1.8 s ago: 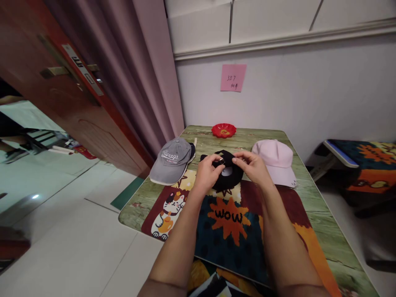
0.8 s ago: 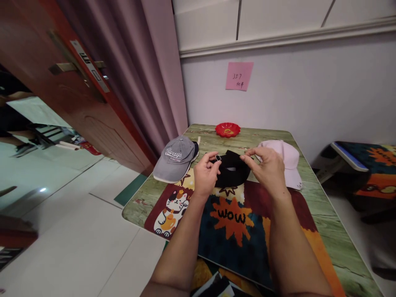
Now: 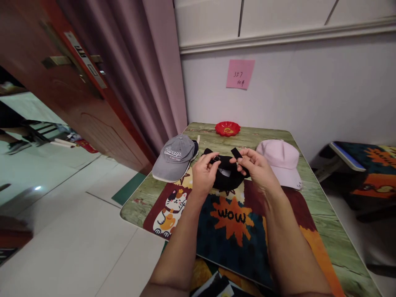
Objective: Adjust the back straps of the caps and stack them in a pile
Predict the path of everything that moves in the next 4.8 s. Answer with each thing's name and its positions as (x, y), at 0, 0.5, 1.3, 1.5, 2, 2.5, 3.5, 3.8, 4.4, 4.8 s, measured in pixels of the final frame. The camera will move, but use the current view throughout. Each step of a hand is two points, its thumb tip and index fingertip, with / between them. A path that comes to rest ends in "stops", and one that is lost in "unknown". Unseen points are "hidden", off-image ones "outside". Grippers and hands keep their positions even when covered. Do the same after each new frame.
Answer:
left hand: (219, 161)/(220, 154) (225, 166)/(228, 152) (228, 168)/(228, 157) (228, 168)/(228, 161) (227, 170)/(227, 163) (222, 162)/(220, 162) (219, 157)/(217, 161) (226, 162)/(222, 164) (222, 166)/(220, 166) (226, 163)/(220, 163)
right hand: (235, 158)/(238, 157) (231, 157)/(232, 164) (230, 164)/(233, 170) (230, 164)/(233, 170) (229, 159)/(230, 165) (223, 170)/(223, 162) (231, 159)/(230, 166) (231, 158)/(231, 164) (228, 162)/(230, 167) (228, 163)/(228, 161)

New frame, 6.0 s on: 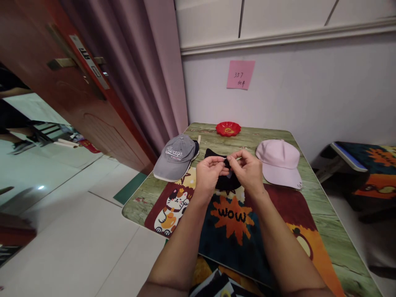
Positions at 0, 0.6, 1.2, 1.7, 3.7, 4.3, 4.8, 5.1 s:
right hand: (229, 158)/(231, 162) (226, 162)/(230, 165) (232, 169)/(225, 160) (229, 172)/(224, 163) (229, 164)/(228, 167) (231, 165)/(232, 170) (233, 165)/(229, 164) (243, 183)/(236, 164)

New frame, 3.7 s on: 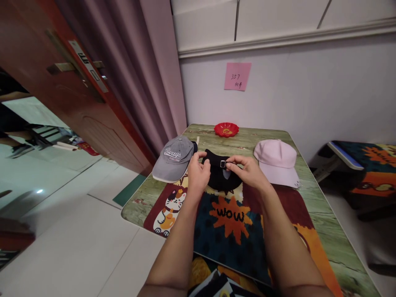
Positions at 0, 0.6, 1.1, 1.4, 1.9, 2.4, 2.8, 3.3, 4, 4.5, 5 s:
black cap: (223, 173) (225, 175) (225, 174) (224, 172) (226, 172) (231, 170) (218, 154) (297, 120) (285, 155) (280, 152) (272, 146)
right hand: (227, 165)/(226, 167) (229, 165)/(229, 171) (230, 166)/(226, 165) (241, 183)/(234, 164) (248, 161)/(243, 156) unknown

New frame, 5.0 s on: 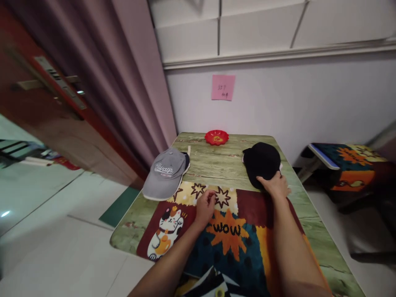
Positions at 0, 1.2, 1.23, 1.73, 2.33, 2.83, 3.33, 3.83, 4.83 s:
gray cap with white lettering: (165, 174) (168, 172) (167, 172) (204, 180) (221, 179) (210, 172) (210, 177) (213, 179) (210, 213)
left hand: (216, 197)/(216, 196) (165, 156)/(164, 155) (164, 155)/(162, 154) (192, 165)/(191, 163) (208, 163)/(213, 173) (208, 156)/(206, 155) (210, 159)/(210, 159) (214, 165)/(215, 159) (206, 192)/(207, 185)
right hand: (258, 176)/(277, 173) (259, 176)/(281, 170) (258, 175)/(281, 168) (217, 150)/(211, 157) (232, 138)/(220, 142) (236, 146)/(233, 150) (211, 155)/(217, 161) (211, 156)/(215, 161) (216, 189)/(220, 194)

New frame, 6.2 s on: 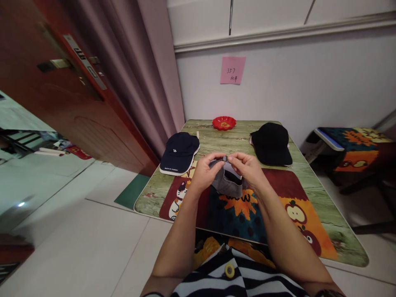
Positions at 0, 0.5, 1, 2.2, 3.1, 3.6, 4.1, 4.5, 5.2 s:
gray cap with white lettering: (228, 178) (226, 179) (228, 179) (228, 172) (228, 171) (234, 172) (232, 176) stops
left hand: (224, 162)/(227, 157) (223, 164)/(221, 160) (225, 159)/(223, 163) (228, 159)/(225, 154) (229, 153)/(228, 148) (234, 155)/(227, 150) (229, 162)/(227, 155) (230, 164)/(231, 156) (231, 160)/(230, 157)
right hand: (227, 157)/(227, 162) (223, 165)/(223, 159) (224, 165)/(222, 158) (227, 156)/(226, 149) (231, 142)/(232, 146) (231, 144)/(234, 147) (230, 154)/(233, 156) (231, 156)/(234, 158) (229, 159)/(234, 159)

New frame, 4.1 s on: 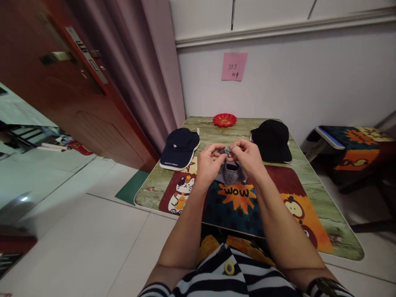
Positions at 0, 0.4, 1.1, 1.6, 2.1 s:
left hand: (227, 155)/(226, 149) (229, 157)/(230, 150) (229, 154)/(228, 150) (227, 152)/(222, 153) (225, 156)/(221, 157)
right hand: (228, 147)/(232, 150) (229, 150)/(233, 152) (227, 152)/(232, 153) (224, 152)/(228, 153) (220, 163)/(220, 154)

